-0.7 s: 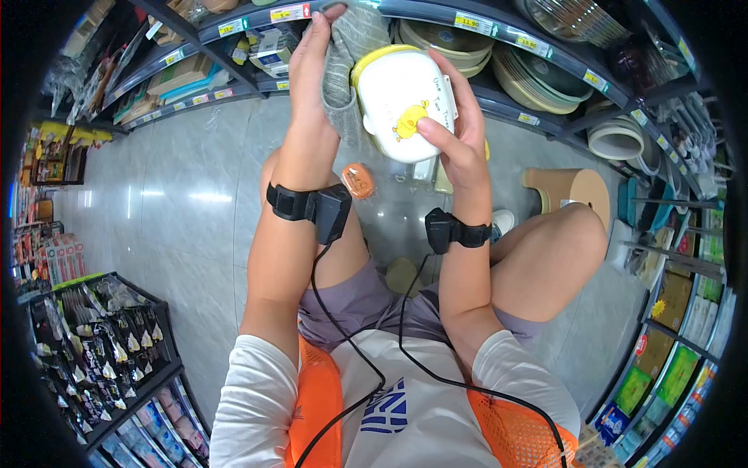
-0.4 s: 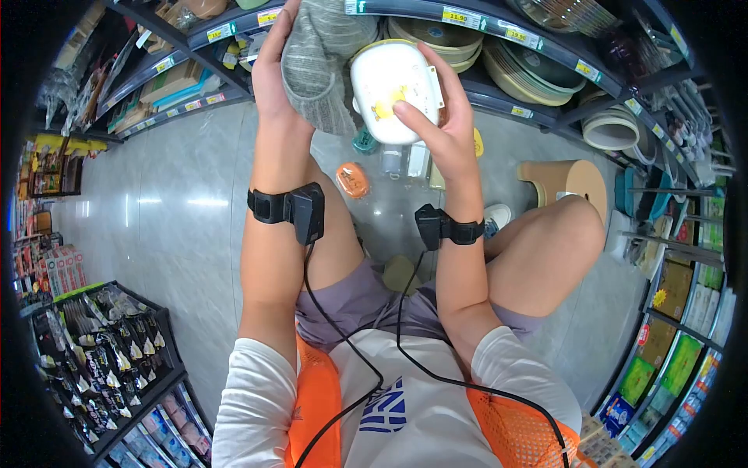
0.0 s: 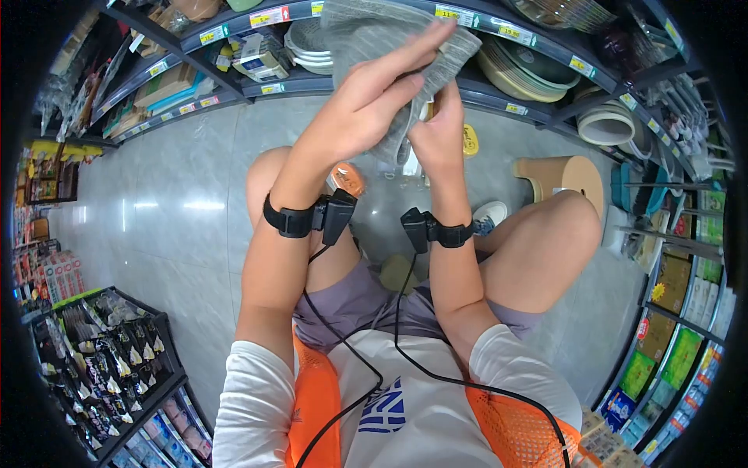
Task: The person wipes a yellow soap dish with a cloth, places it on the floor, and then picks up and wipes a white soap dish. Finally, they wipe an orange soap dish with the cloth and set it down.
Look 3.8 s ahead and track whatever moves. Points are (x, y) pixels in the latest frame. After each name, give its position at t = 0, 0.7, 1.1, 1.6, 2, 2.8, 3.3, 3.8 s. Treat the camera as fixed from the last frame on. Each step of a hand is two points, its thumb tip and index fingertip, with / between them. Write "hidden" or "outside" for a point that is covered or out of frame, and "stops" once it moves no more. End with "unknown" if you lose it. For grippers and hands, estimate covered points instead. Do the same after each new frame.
white and yellow soap dish: (396, 90) (414, 90) (411, 95) (410, 95) (408, 95) (423, 91) (421, 87) (366, 35)
grey striped cloth: (392, 58) (365, 73) (364, 88) (362, 86) (362, 83) (399, 85) (388, 83) (341, 84)
left hand: (423, 80)/(450, 30) (377, 37)/(399, 21) (389, 56)/(405, 25) (380, 59)/(405, 24) (378, 57)/(403, 29) (397, 45)/(411, 24) (387, 29)/(393, 9) (291, 22)/(367, 4)
right hand: (391, 101)/(421, 55) (410, 103)/(441, 43) (403, 102)/(435, 46) (402, 101)/(435, 46) (398, 102)/(434, 45) (418, 82)/(437, 50) (420, 83)/(447, 49) (347, 64)/outside

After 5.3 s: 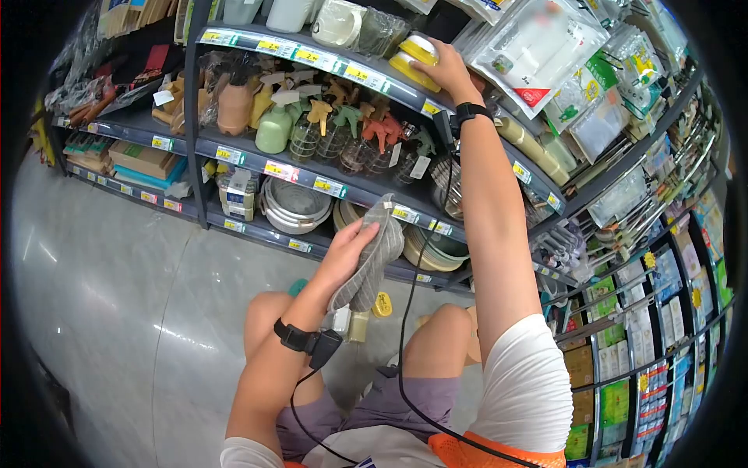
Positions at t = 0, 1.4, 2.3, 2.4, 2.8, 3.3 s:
grey striped cloth: (374, 255) (367, 303) (258, 272) (248, 277) (225, 284) (233, 260)
orange soap dish: (295, 329) (295, 329) (295, 329) (289, 325) (286, 324) (290, 285)
left hand: (375, 225)/(386, 222) (377, 256)/(384, 257) (233, 279)/(244, 270) (226, 288)/(235, 279) (208, 295)/(213, 285) (237, 234)/(236, 220)
right hand: (412, 64)/(428, 38) (383, 252)/(378, 243) (291, 316)/(303, 299) (284, 333)/(299, 312) (282, 337)/(298, 308) (296, 288)/(291, 277)

